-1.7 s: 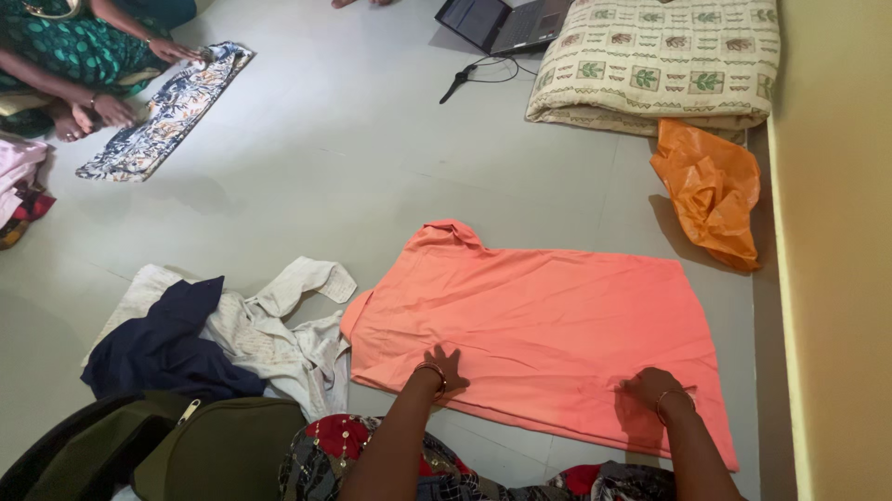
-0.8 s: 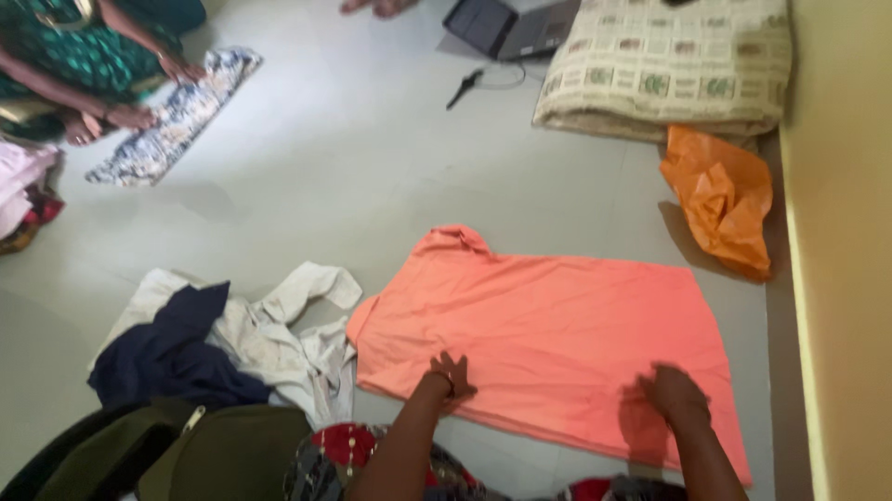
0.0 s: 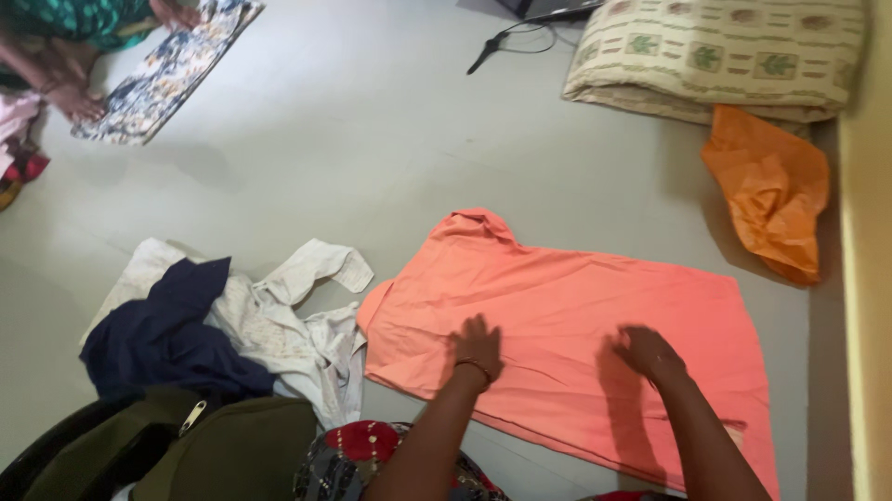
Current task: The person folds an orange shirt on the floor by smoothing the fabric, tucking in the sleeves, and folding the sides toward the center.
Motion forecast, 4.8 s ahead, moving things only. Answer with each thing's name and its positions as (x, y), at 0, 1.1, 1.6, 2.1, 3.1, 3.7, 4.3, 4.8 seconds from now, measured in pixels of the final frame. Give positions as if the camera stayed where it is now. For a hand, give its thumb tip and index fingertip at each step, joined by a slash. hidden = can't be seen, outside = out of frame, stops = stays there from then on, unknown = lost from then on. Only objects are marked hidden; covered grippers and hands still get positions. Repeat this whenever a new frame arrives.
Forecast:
orange shirt: (569, 351) (580, 350) (577, 350) (587, 347) (597, 349) (609, 349) (599, 354) (611, 354)
left hand: (502, 364)/(496, 326) (517, 378)/(519, 331) (465, 285)/(454, 273) (451, 272)/(449, 269) (453, 268)/(456, 258) (475, 339)/(469, 334) (454, 282)/(449, 279) (456, 258)/(444, 237)
right hand: (612, 346)/(612, 339) (578, 402)/(578, 377) (547, 405)/(545, 396) (543, 410)/(544, 399) (542, 423)/(541, 410) (546, 437)/(539, 424) (541, 445)/(534, 423) (544, 445)/(543, 433)

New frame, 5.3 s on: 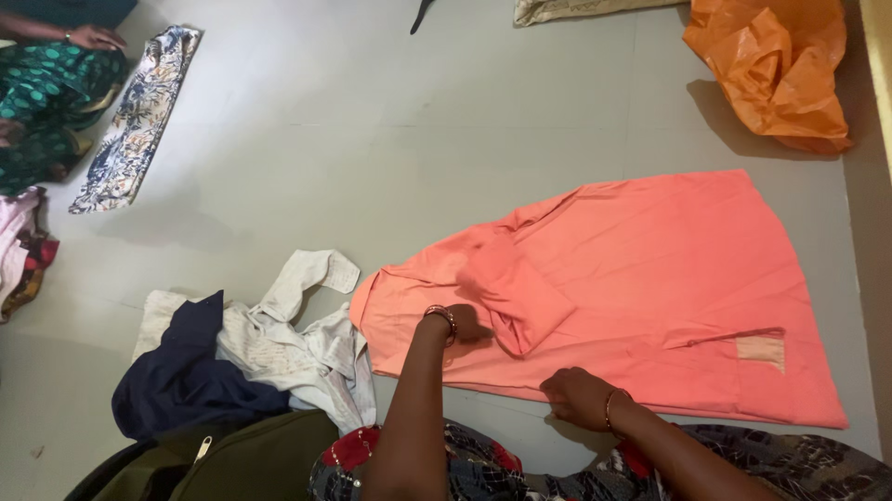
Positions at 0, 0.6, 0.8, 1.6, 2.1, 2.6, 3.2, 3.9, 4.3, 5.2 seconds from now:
left hand: (482, 343)/(473, 338) (490, 297)/(454, 276) (482, 290)/(472, 287) (529, 329)/(515, 325) (513, 301)/(506, 307) (529, 348)/(530, 333) (535, 342)/(530, 336) stops
right hand: (555, 413)/(554, 401) (557, 405)/(551, 385) (555, 373)/(563, 367) (554, 384)/(561, 375) (558, 387)/(553, 374) stops

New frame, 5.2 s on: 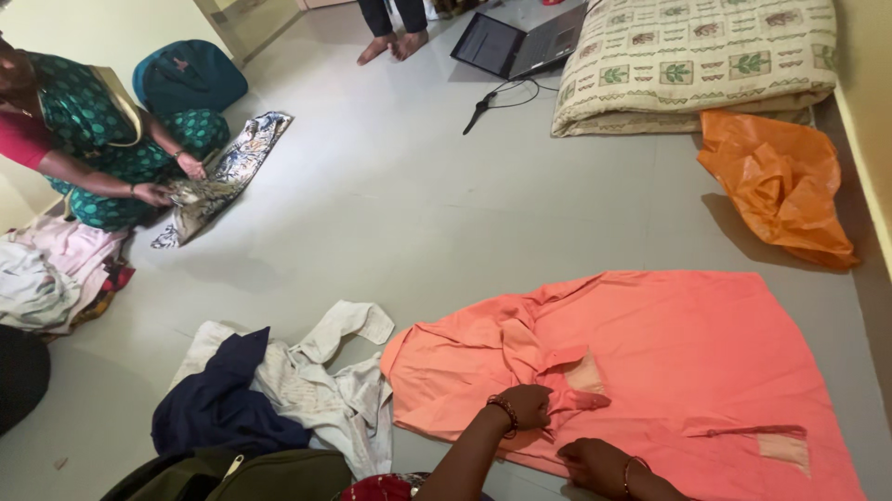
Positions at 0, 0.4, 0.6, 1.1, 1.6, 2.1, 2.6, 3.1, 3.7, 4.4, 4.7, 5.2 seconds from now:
orange shirt: (617, 384) (619, 384) (624, 384) (633, 386) (612, 392) (618, 393) (618, 391) (615, 391) (610, 387) (601, 386) (600, 370) (593, 381)
left hand: (547, 422)/(543, 410) (550, 421)/(549, 406) (553, 422)/(552, 406) (559, 429)/(563, 399) (548, 430)/(546, 415) (549, 428)/(548, 415) (548, 426)/(546, 416) (545, 427)/(542, 419) (547, 424)/(541, 412) (512, 346)/(518, 354) (432, 312)/(446, 320) (512, 430)/(489, 424)
right hand: (569, 473)/(564, 460) (580, 426)/(576, 418) (585, 420)/(586, 410) (641, 385)/(669, 354) (607, 404)/(624, 366) (584, 434)/(588, 417) (581, 433)/(584, 414) (580, 434)/(583, 415) (577, 448)/(577, 426) (570, 424)/(566, 407) (559, 429)/(555, 414) (574, 489)/(568, 474)

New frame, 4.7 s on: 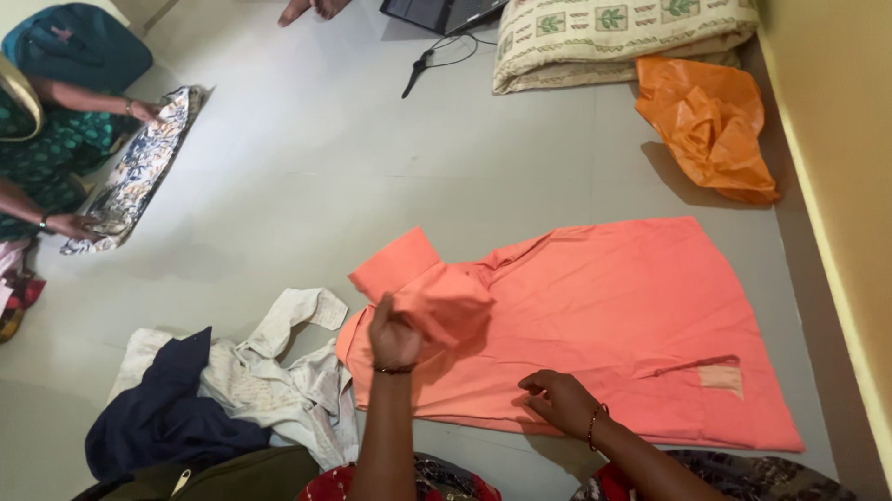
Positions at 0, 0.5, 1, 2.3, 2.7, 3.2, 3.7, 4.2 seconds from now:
orange shirt: (563, 337) (558, 346) (557, 351) (555, 354) (553, 351) (544, 345) (549, 332) (541, 336)
left hand: (391, 298)/(406, 306) (485, 404)/(462, 401) (469, 367)/(466, 366) (455, 334)/(458, 341) (486, 342)/(497, 344) (412, 312)/(425, 305) (391, 300)/(403, 287) (382, 302)/(386, 287)
right hand: (528, 398)/(524, 384) (548, 453)/(541, 439) (516, 463)/(509, 410) (525, 482)/(513, 439) (508, 433)/(497, 417) (516, 394)/(511, 389) (653, 243)/(649, 238) (666, 231)/(662, 234)

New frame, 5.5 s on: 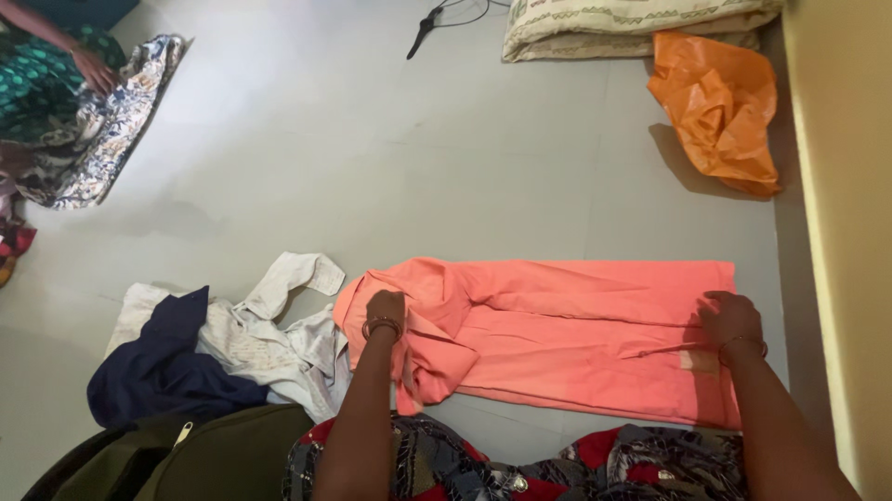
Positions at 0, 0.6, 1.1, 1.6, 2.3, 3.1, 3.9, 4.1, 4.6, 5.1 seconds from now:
left hand: (403, 294)/(395, 299) (430, 290)/(425, 297) (405, 280)/(386, 294) (384, 265)/(375, 260) (377, 256)/(375, 265) (399, 297)/(383, 261) (414, 309)/(415, 272) (397, 292)/(408, 270) (396, 302)/(402, 282) (371, 274)/(356, 277)
right hand: (692, 303)/(700, 296) (696, 304)/(732, 290) (685, 303)/(728, 291) (689, 305)/(725, 295) (687, 303)/(723, 301) (692, 300)/(711, 278) (685, 303)/(683, 293) (694, 292)/(692, 284) (675, 327)/(674, 324) (678, 311)/(718, 305)

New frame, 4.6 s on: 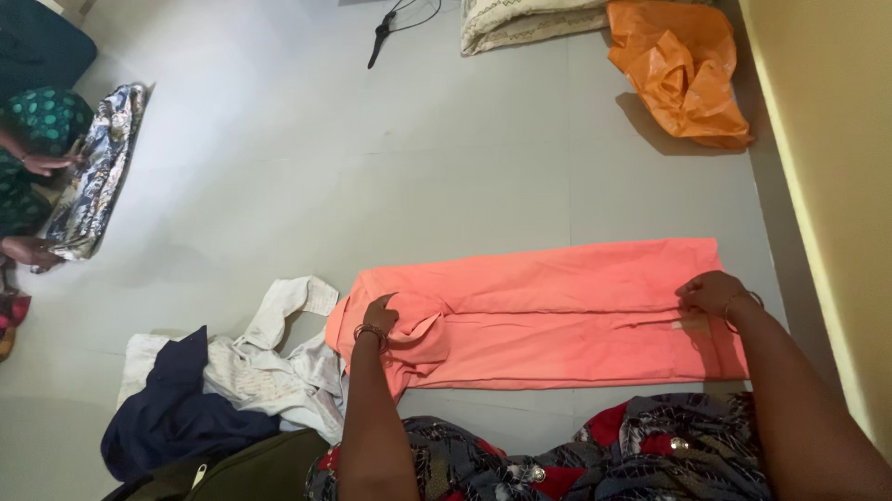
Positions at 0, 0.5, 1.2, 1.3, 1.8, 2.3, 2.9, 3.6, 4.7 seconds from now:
left hand: (396, 310)/(399, 289) (368, 286)/(354, 290) (371, 271)/(364, 261) (371, 275)/(349, 259) (379, 271)/(365, 254) (429, 268)/(426, 256) (424, 270)/(389, 270) (408, 262)/(369, 257) (409, 265)/(372, 261)
right hand: (674, 298)/(673, 295) (675, 282)/(714, 271) (680, 260)/(708, 272) (675, 258)/(712, 241) (684, 267)/(690, 254) (629, 271)/(637, 265) (598, 305)/(589, 276) (598, 298)/(589, 270) (528, 298)/(531, 263)

